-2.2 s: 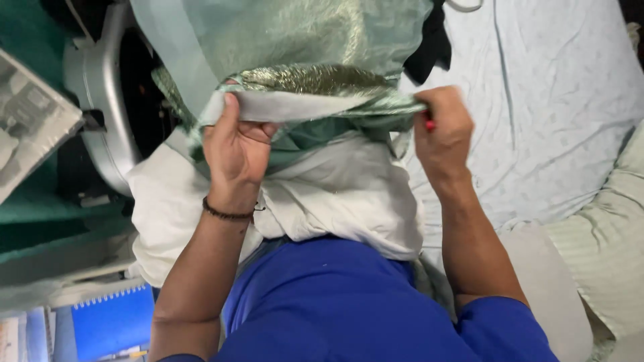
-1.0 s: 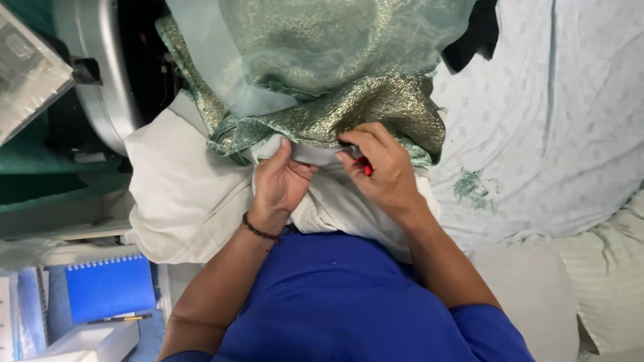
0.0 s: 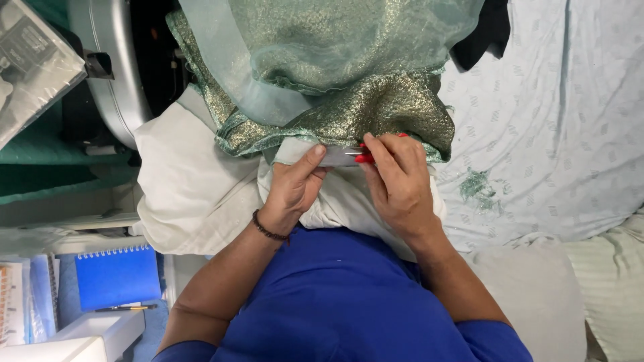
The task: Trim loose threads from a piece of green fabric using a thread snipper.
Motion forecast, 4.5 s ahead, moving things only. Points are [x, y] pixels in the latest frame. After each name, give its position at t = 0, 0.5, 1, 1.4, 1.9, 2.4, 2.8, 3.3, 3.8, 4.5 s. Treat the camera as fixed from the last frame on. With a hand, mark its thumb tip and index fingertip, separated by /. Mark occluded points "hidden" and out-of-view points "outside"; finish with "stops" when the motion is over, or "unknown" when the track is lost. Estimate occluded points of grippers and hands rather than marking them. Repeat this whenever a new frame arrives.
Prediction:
green metallic fabric: [324, 78] [324, 78] [326, 79] [324, 78] [323, 78] [321, 80] [321, 79] [338, 84] [326, 86] [322, 86]
red thread snipper: [374, 151] [367, 148] [366, 147] [365, 147] [361, 147] [361, 149] [382, 166] [560, 183] [382, 179] [388, 179]
left hand: [321, 152]/[320, 140] [324, 149]/[322, 141] [324, 148]/[324, 142] [312, 145]/[318, 148] [305, 143]/[320, 145] [309, 143]/[324, 145] [327, 161]/[327, 151] [344, 162]/[339, 162] [350, 168]/[344, 149] [347, 163]/[339, 145]
right hand: [362, 162]/[367, 135] [354, 156]/[357, 134] [354, 155]/[355, 134] [354, 155]/[355, 136] [348, 157]/[349, 136] [349, 159]/[350, 136] [356, 159]/[360, 140] [551, 158]/[566, 162] [363, 159]/[358, 141] [377, 175]/[379, 168]

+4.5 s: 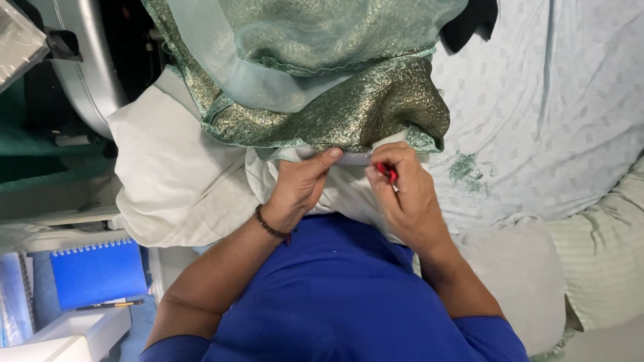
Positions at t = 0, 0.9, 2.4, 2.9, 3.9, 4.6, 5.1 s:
red thread snipper: [386, 172] [369, 167] [365, 168] [364, 166] [358, 165] stops
right hand: [374, 167]/[377, 161] [355, 167]/[356, 153] [351, 168]/[352, 157] [352, 167]/[352, 155] [366, 158]/[349, 159] stops

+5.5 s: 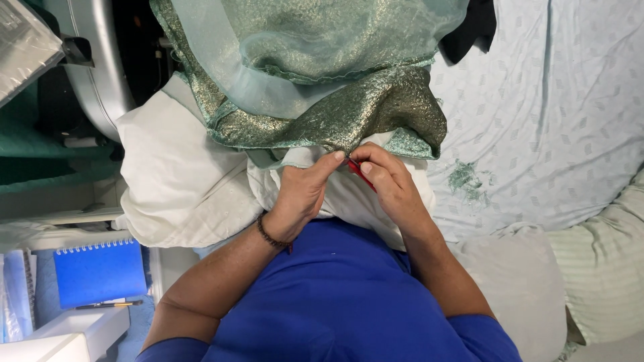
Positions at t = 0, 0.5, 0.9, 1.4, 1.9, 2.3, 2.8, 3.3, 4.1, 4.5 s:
red thread snipper: [357, 169] [354, 167] [351, 166] [364, 168] [369, 168] stops
left hand: [347, 155]/[342, 142] [348, 155]/[341, 144] [346, 158]/[339, 143] [334, 155]/[331, 143] [337, 148]/[335, 137] [337, 147]/[336, 135] [339, 147]/[338, 135] [333, 156]/[333, 144] [338, 157]/[329, 133] [340, 158]/[335, 141]

